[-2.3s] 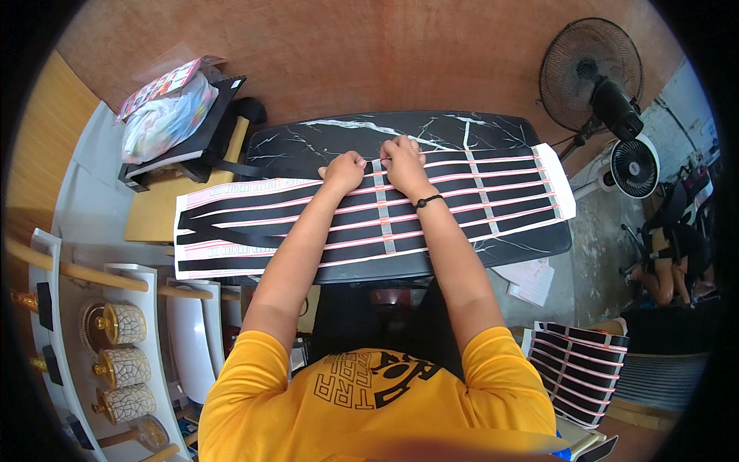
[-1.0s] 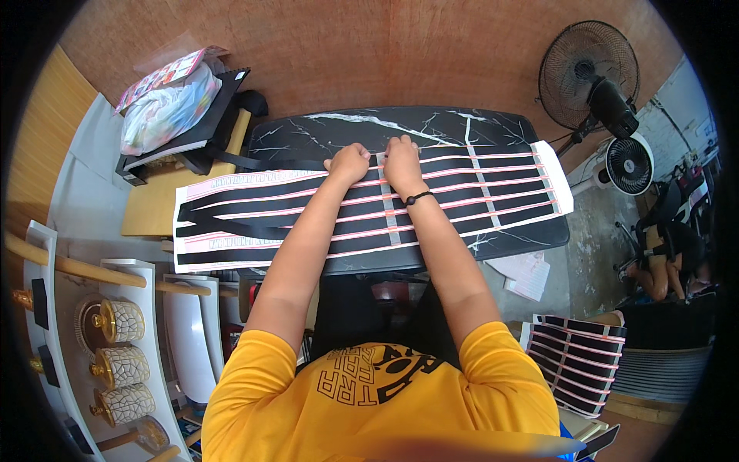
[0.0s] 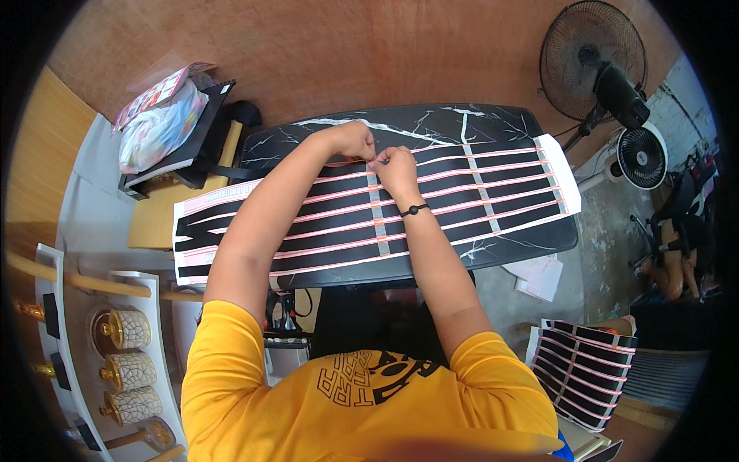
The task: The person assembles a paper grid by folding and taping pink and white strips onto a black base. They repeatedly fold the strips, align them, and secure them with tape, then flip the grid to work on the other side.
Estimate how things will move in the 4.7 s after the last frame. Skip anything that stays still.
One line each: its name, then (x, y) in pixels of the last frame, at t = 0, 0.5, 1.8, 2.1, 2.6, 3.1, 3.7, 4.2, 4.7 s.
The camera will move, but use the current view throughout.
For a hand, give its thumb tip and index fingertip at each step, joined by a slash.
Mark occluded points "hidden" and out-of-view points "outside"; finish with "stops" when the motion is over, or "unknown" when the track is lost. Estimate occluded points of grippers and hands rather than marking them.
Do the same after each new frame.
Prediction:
grey tape strip with red marks: (378, 213) (377, 215) (364, 200) (371, 209) (376, 213) (377, 216) (378, 217) stops
left hand: (370, 159)/(366, 159) (367, 162)/(365, 159) (359, 155)/(359, 151) (355, 171)/(355, 164) (359, 164)/(357, 158) (355, 143)/(360, 132) (365, 172)/(361, 171) (366, 194)/(358, 193) (365, 201)/(358, 201)
right hand: (371, 165)/(380, 161) (370, 169)/(377, 166) (374, 172)/(382, 140) (367, 188)/(375, 137) (364, 189)/(378, 136) (364, 189)/(377, 135) (379, 176)/(382, 163) (378, 171)/(378, 166) (374, 169)/(378, 166)

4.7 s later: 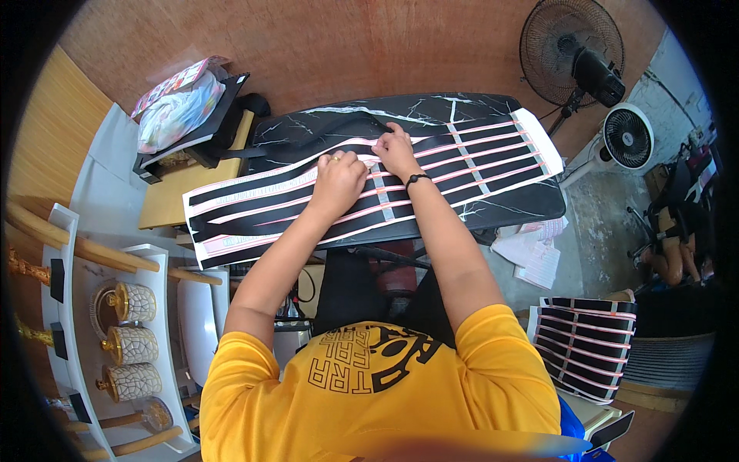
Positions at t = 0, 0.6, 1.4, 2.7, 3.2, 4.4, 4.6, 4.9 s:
pink-and-white paper sheet with black strips: (374, 187) (370, 189) (369, 183) (371, 173) stops
grey tape strip with red marks: (381, 192) (383, 195) (374, 188) (369, 185) (359, 186) (367, 229) (366, 243) (366, 248)
left hand: (366, 172)/(360, 172) (356, 164)/(350, 165) (365, 209)/(358, 210) (349, 205)/(347, 204) (331, 200)/(329, 198) (341, 265)/(340, 263) (342, 290)/(342, 288) (338, 311)/(352, 302)
right hand: (374, 151)/(378, 148) (381, 164)/(382, 161) (380, 154)/(387, 153) (384, 164)/(388, 163) (388, 161)/(387, 158) (386, 188)/(388, 186) stops

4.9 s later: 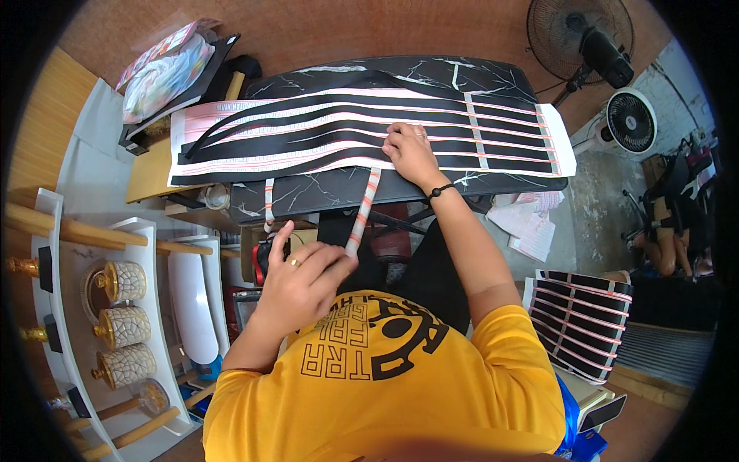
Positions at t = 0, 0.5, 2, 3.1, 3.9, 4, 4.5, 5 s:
pink-and-white paper sheet with black strips: (369, 132) (354, 131) (329, 140) (361, 143) stops
grey tape strip with red marks: (364, 211) (346, 208) stops
grey tape strip with red marks: (477, 132) (477, 132) (477, 132) (422, 125) stops
left hand: (336, 278)/(351, 268) (204, 184)/(188, 188) (276, 139)/(251, 120) (409, 96)/(399, 98) (406, 102)/(402, 103) stops
right hand: (386, 148)/(388, 145) (388, 149)/(386, 138) (427, 109)/(427, 103) (423, 91)/(419, 90) stops

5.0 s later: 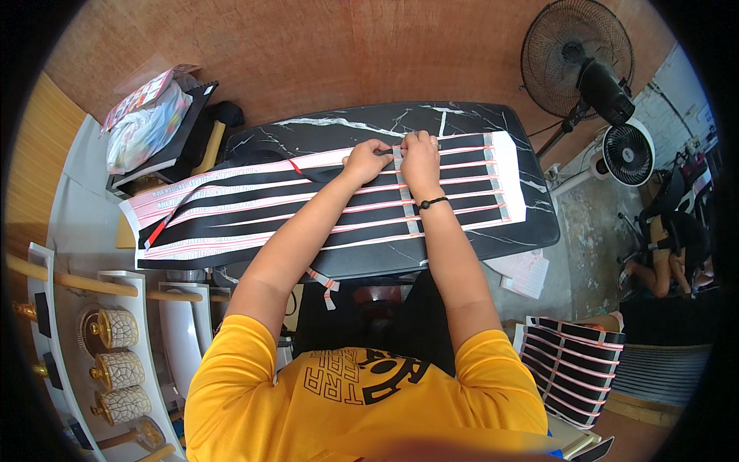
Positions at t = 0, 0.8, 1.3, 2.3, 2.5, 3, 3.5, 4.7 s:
left hand: (392, 158)/(386, 152) (390, 137)/(386, 133) (395, 149)/(394, 146) (396, 156)/(394, 148) (395, 154)/(394, 147) (394, 147)/(391, 145) (393, 151)/(393, 146) (387, 151)/(393, 139)
right hand: (407, 150)/(406, 148) (395, 151)/(405, 147) (396, 152)/(403, 149) (397, 153)/(404, 151) (398, 152)/(403, 150) (399, 155)/(403, 149) (396, 153)/(404, 151) (396, 156)/(409, 130)

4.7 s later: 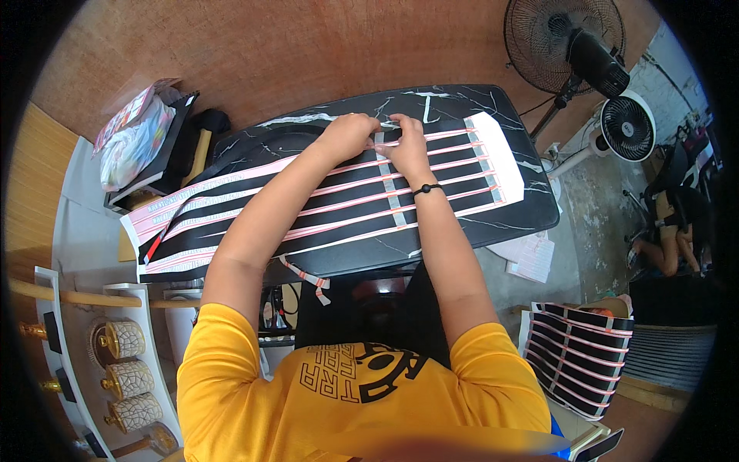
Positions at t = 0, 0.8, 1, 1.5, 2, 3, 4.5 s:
pink-and-white paper sheet with black strips: (337, 200) (335, 198) (337, 199) (334, 196) (329, 197) (323, 192) (321, 195)
left hand: (371, 142)/(376, 129) (374, 144)/(375, 138) (373, 140)/(372, 137) (369, 161)/(369, 158) (369, 171)/(364, 169) (374, 189)/(367, 188) (358, 219)/(351, 218)
right hand: (381, 147)/(392, 119) (396, 141)/(399, 111) (393, 146)/(391, 127) (389, 146)/(389, 141) (387, 139)/(384, 133) (394, 153)/(400, 152) (412, 184)/(412, 182)

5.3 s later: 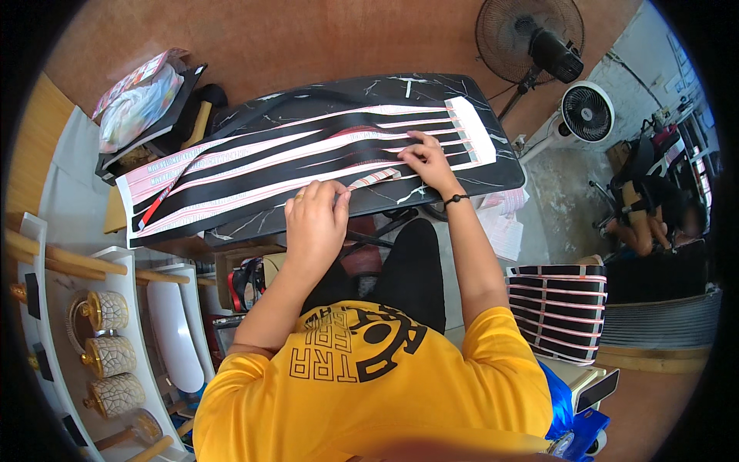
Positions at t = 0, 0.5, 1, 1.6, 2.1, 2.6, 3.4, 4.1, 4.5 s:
pink-and-white paper sheet with black strips: (318, 159) (320, 158) (316, 160) (323, 157) (336, 159) (348, 156) (354, 157) stops
grey tape strip with red marks: (374, 178) (393, 217) (397, 199) stops
left hand: (347, 196)/(341, 194) (387, 273)/(384, 267) (382, 275)/(395, 255) (337, 156)/(330, 131) (427, 137)/(427, 117) (447, 103)/(444, 101) (450, 105)/(448, 102) (446, 100)/(443, 100) (444, 99)/(444, 93)
right hand: (404, 157)/(402, 154) (401, 162)/(407, 159) (402, 163)/(407, 157) (464, 130)/(466, 122) (444, 109)/(455, 108) (447, 109)/(451, 110) (447, 108)/(450, 109) (443, 109)/(448, 110) (449, 106)/(450, 107)

